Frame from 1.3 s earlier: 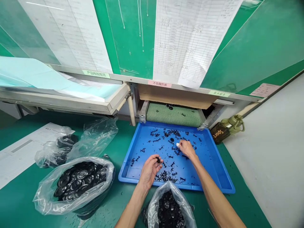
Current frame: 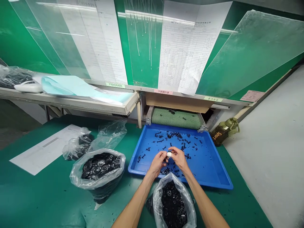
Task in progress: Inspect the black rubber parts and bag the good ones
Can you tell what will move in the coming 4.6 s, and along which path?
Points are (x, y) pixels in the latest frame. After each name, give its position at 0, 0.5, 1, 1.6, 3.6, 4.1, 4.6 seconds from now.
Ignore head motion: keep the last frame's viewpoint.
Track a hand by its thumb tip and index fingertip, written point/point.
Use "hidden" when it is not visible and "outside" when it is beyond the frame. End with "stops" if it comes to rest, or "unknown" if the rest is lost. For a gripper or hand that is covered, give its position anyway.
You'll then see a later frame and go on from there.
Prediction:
black rubber disc: (164, 160) hidden hidden (161, 154) hidden hidden hidden
black rubber disc: (168, 154) (168, 155) (163, 152) (161, 154) hidden hidden hidden
black rubber disc: hidden hidden (170, 139) (164, 146) hidden hidden hidden
left hand: (166, 151)/(167, 154) (167, 152)/(167, 157) (162, 148)/(163, 151) (162, 147)/(163, 149) (99, 165)/(100, 166) (153, 130)/(155, 126) (167, 122)/(167, 122)
right hand: (170, 153)/(168, 151) (169, 157)/(167, 156) (171, 142)/(168, 141) (169, 147)/(163, 144) unknown

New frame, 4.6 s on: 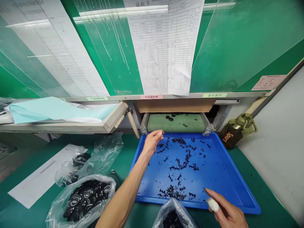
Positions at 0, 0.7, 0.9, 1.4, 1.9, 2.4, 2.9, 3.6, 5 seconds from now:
slim craft knife: (210, 195) (200, 210) (192, 213) outside (206, 226) (200, 196) hidden hidden hidden
small black rubber ring: (162, 133) (172, 184) (174, 195) (172, 200) (171, 195) (172, 187) (171, 187) outside hidden
left hand: (163, 132)/(163, 132) (173, 185)/(173, 180) (174, 199)/(172, 189) (173, 206)/(170, 195) (174, 200)/(170, 193) (174, 191)/(171, 185) (174, 192)/(171, 185) outside (174, 130)/(174, 130)
right hand: (210, 201)/(203, 191) (194, 204)/(184, 194) (190, 214)/(179, 199) (185, 222)/(177, 202) (187, 210)/(175, 199) (192, 188)/(184, 184) (187, 194)/(180, 188) (198, 218)/(194, 216) (213, 202)/(205, 195)

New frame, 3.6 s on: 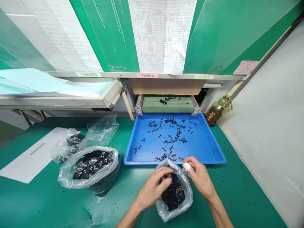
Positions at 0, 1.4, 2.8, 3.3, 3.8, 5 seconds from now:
black rubber disc: hidden (165, 110) (154, 143) (152, 143) (157, 136) (151, 138)
black rubber disc: (164, 103) (164, 103) (164, 103) (167, 100) (162, 133) (153, 137)
left hand: (170, 179)/(177, 173) (167, 107)/(167, 108) (152, 142)/(152, 139) (152, 140)/(151, 139) (159, 128)/(160, 133) (150, 131)/(151, 134)
right hand: (184, 164)/(181, 164) (195, 155)/(189, 153) (173, 113)/(169, 112) (169, 100)/(165, 101) (169, 132)/(161, 134) (163, 101)/(161, 101)

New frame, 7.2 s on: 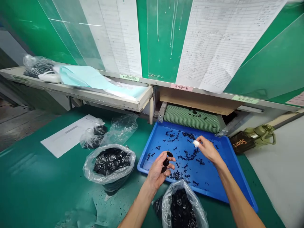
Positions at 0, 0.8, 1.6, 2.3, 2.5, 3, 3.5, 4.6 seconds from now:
slim craft knife: hidden (233, 219) outside (209, 187) (209, 182) (214, 183) (207, 189) (229, 219)
small black rubber ring: hidden hidden (208, 198) (188, 168) (187, 166) (187, 169) (185, 167) (187, 202)
right hand: (197, 143)/(197, 144) (220, 196)/(217, 190) (211, 203)/(209, 202) (201, 182)/(191, 172) (201, 180)/(189, 171) (199, 177)/(190, 169) (196, 177)/(187, 172) (227, 215)/(216, 203)

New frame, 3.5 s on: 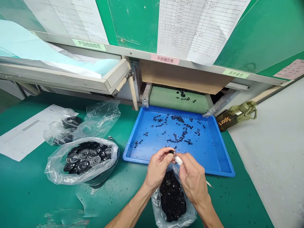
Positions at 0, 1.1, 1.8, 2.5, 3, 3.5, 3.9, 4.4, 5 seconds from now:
slim craft knife: (194, 171) (212, 189) (207, 177) (200, 164) (201, 164) (202, 165) (221, 158) (234, 187) (243, 209)
small black rubber ring: (171, 153) (174, 186) hidden hidden hidden hidden hidden hidden hidden
small black rubber ring: hidden hidden hidden hidden (190, 98) (193, 103) (202, 137) (203, 160) (200, 174)
left hand: (173, 155)/(174, 151) (173, 188)/(177, 183) (171, 195)/(172, 190) (185, 100)/(184, 97) (188, 100)/(190, 99) (194, 104)/(194, 105) (203, 138)/(198, 136) (206, 163)/(205, 156) (204, 180)/(204, 170)
right hand: (183, 160)/(174, 157) (210, 186)/(202, 178) (203, 174)/(196, 164) (198, 165)/(191, 159) unknown

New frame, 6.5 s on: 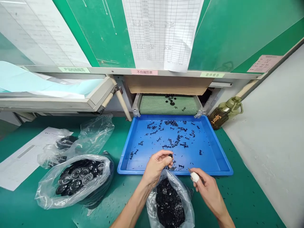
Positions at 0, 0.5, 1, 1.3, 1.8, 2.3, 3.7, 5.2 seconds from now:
slim craft knife: (200, 178) (214, 211) (218, 220) (221, 226) (213, 198) hidden (163, 149) (190, 182)
small black rubber ring: (170, 156) (185, 203) (172, 206) (157, 207) hidden hidden hidden hidden
left hand: (173, 158)/(173, 154) (184, 205)/(189, 196) (173, 215)/(176, 200) (156, 212)/(159, 202) (158, 194)/(163, 186) (165, 145)/(170, 146) (153, 128)/(159, 127) (182, 181)/(180, 175)
right hand: (195, 176)/(189, 171) (205, 206)/(193, 196) (210, 216)/(199, 203) (214, 221)/(204, 210) (210, 197)/(200, 186) (170, 150)/(162, 150) (158, 140)/(158, 141) (189, 185)/(179, 173)

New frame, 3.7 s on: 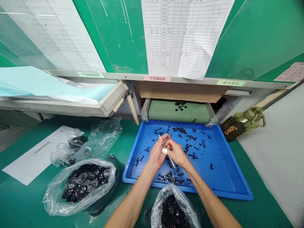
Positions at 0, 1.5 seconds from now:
slim craft knife: (171, 160) (204, 208)
left hand: (162, 136)/(168, 136) (196, 207)/(193, 197)
right hand: (166, 150)/(166, 150) (203, 212)/(191, 195)

